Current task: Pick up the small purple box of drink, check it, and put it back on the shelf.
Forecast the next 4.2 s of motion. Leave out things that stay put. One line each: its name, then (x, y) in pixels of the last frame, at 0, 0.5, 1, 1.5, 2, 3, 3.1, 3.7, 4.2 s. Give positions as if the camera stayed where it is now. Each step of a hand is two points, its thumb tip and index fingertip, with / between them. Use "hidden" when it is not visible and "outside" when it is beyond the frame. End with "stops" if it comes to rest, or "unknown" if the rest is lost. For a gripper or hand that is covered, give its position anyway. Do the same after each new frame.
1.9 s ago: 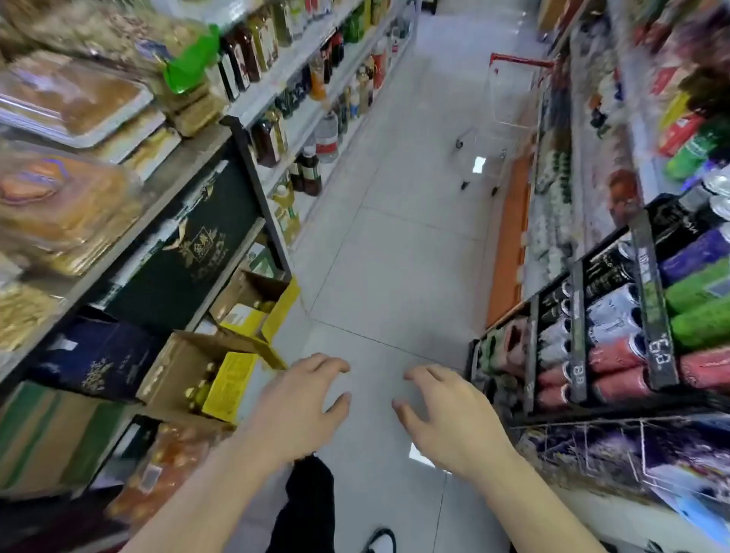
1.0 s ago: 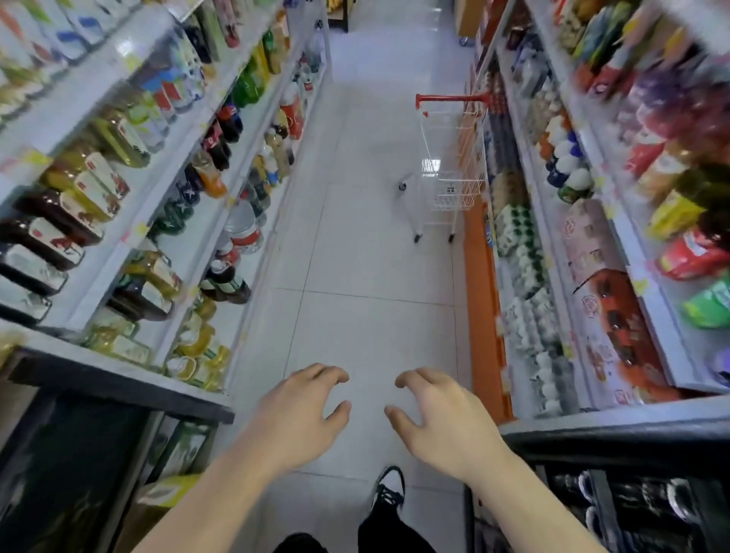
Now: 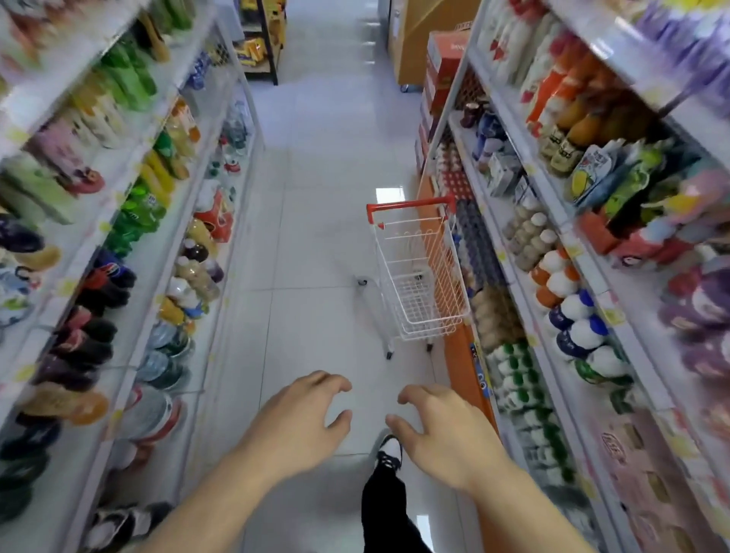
small purple juice carton with white cap: hidden hidden (662, 23) (662, 23) (662, 23) outside outside (589, 6) outside
left hand: (349, 407)/(349, 383) (378, 220)/(377, 209) (448, 124)/(460, 122) (551, 89)/(568, 88) outside outside outside outside/(594, 3) outside
right hand: (388, 414)/(398, 396) (406, 221)/(412, 223) (458, 133)/(466, 145) (551, 89)/(562, 95) (664, 0)/outside outside outside unknown

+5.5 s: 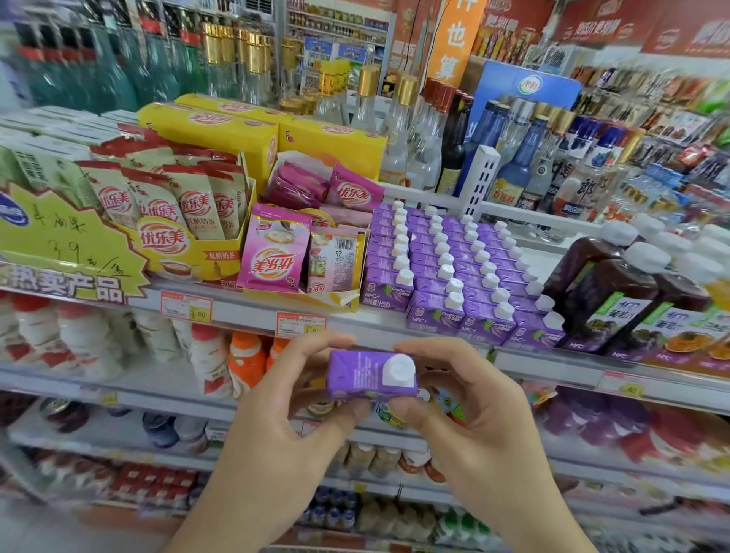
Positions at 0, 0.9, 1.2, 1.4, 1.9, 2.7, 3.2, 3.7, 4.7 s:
small purple juice carton with white cap: (372, 375) (402, 323) (394, 284) (391, 286) (398, 298) stops
small purple juice carton with white cap: (435, 312) (435, 312) (435, 312) (435, 312) (437, 307) (478, 345) (488, 373) (481, 370) (472, 371)
left hand: (372, 411)/(361, 348) (393, 339)/(388, 274) (384, 309)/(390, 255) (377, 309)/(385, 267) (393, 332)/(399, 286) (464, 356)/(455, 318) (463, 376)/(451, 354) (476, 354)/(470, 362) (467, 364)/(456, 362)
right hand: (397, 399)/(402, 353) (421, 340)/(417, 315) (413, 290)/(413, 263) (406, 301)/(409, 273) (448, 316)/(454, 289) (502, 330)/(500, 319) (493, 403)/(510, 341) (484, 408)/(495, 344) (474, 406)/(484, 346)

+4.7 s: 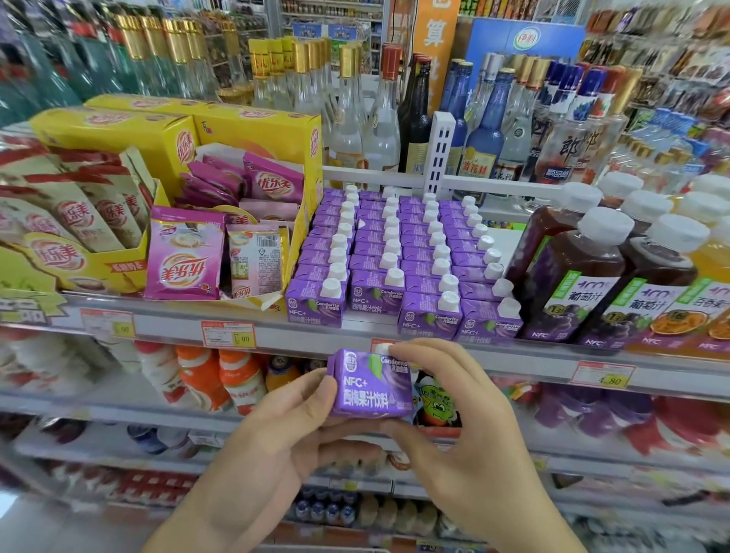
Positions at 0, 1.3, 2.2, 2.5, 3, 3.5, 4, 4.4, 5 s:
small purple juice carton with white cap: (371, 383) (354, 377) (376, 289) (373, 306) stops
small purple juice carton with white cap: (430, 314) (430, 314) (430, 314) (430, 314) (433, 302) (464, 327) (493, 360) (455, 374) (406, 380)
left hand: (345, 381)/(369, 370) (334, 387)/(338, 340) (359, 304)/(358, 266) (361, 316)/(366, 280) (388, 320)/(394, 277) (436, 340)/(431, 305) (481, 364)/(460, 336) (447, 377)/(442, 362) (372, 394)/(373, 360)
right hand: (388, 421)/(391, 352) (386, 410)/(389, 341) (398, 300)/(400, 272) (417, 319)/(418, 280) (468, 319)/(450, 293) (485, 364)/(490, 295) (498, 406)/(504, 337) (463, 421)/(465, 352) (417, 425)/(440, 347)

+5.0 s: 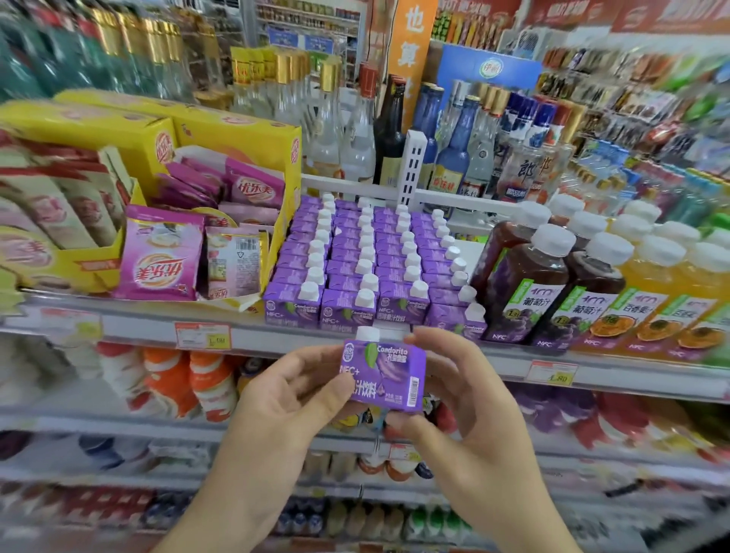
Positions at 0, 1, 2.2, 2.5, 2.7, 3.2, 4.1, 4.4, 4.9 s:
small purple juice carton with white cap: (382, 373) (354, 368) (376, 362) (394, 362) (414, 319) (409, 304) (404, 308) stops
left hand: (351, 387)/(351, 357) (320, 354)/(358, 352) (352, 385)/(356, 337) (380, 372)/(380, 323) (410, 334)/(408, 286) (394, 325)/(389, 290) (383, 329)/(384, 294) (396, 339)/(402, 294) (449, 351)/(449, 298)
right hand: (391, 416)/(413, 343) (378, 409)/(400, 345) (402, 386)/(406, 335) (415, 374)/(427, 343) (438, 340)/(442, 304) (431, 321)/(430, 286) (465, 338)/(468, 301) (463, 340)/(466, 298) (491, 337)/(485, 298)

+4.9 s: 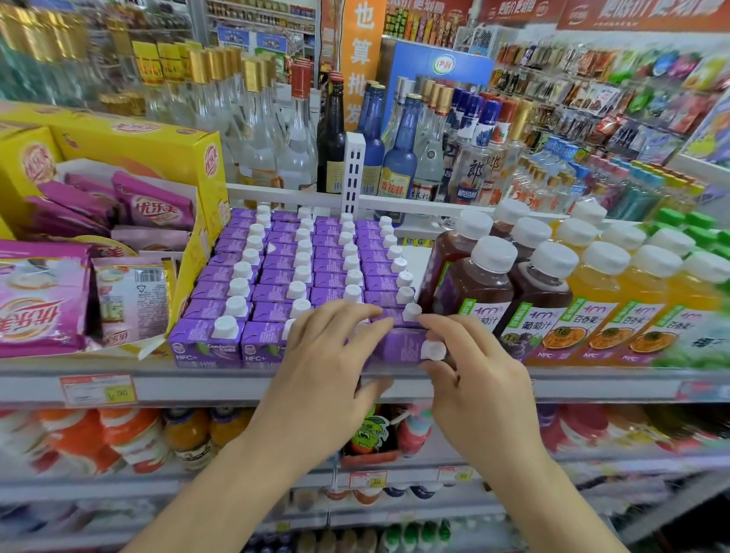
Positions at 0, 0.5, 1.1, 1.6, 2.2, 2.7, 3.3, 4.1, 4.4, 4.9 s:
small purple juice carton with white cap: (411, 348) (407, 366) (361, 392) (319, 412) (307, 417) (308, 398) (322, 401) (397, 351) (410, 338) (398, 348)
left hand: (390, 384)/(388, 323) (378, 360)/(384, 344) (338, 388)/(366, 386) (291, 397)/(328, 383) (311, 418)/(329, 386) (273, 386)/(299, 371) (287, 411)/(308, 376) (372, 374)/(381, 336) (381, 361)/(394, 322) (377, 374)/(377, 333)
right hand: (437, 362)/(427, 321) (415, 406)/(432, 318) (363, 431)/(374, 347) (340, 449)/(355, 383) (307, 445)/(323, 368) (342, 437)/(346, 359) (357, 439)/(361, 368) (427, 374)/(426, 345) (442, 354)/(440, 321) (436, 365)/(423, 338)

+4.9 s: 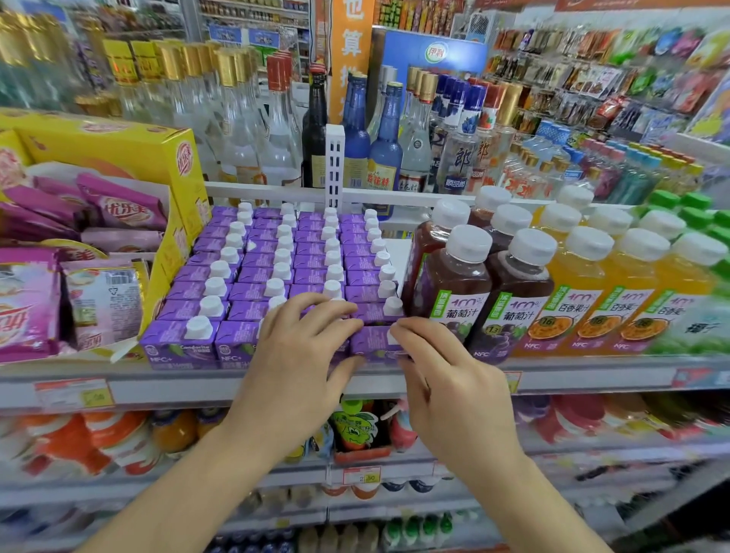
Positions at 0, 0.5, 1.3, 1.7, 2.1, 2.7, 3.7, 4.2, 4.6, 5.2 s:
small purple juice carton with white cap: (378, 312) (378, 299) (370, 291) (335, 389) (309, 416) (282, 405) (277, 402) (281, 408) (261, 420) (276, 399)
left hand: (357, 371)/(356, 329) (402, 296)/(401, 287) (370, 254)/(374, 248) (332, 335)/(341, 332) (287, 411)/(306, 377) (254, 475)/(258, 376) (217, 425)/(248, 378) (244, 467)/(248, 380) (237, 472)/(243, 373) (215, 459)/(225, 375)
right hand: (416, 359)/(402, 332) (426, 371)/(409, 335) (425, 372)/(418, 327) (362, 416)/(360, 353) (326, 460)/(328, 386) (288, 460)/(314, 371) (283, 455)/(297, 382) (275, 447)/(309, 365) (247, 453)/(265, 392) (287, 441)/(291, 375)

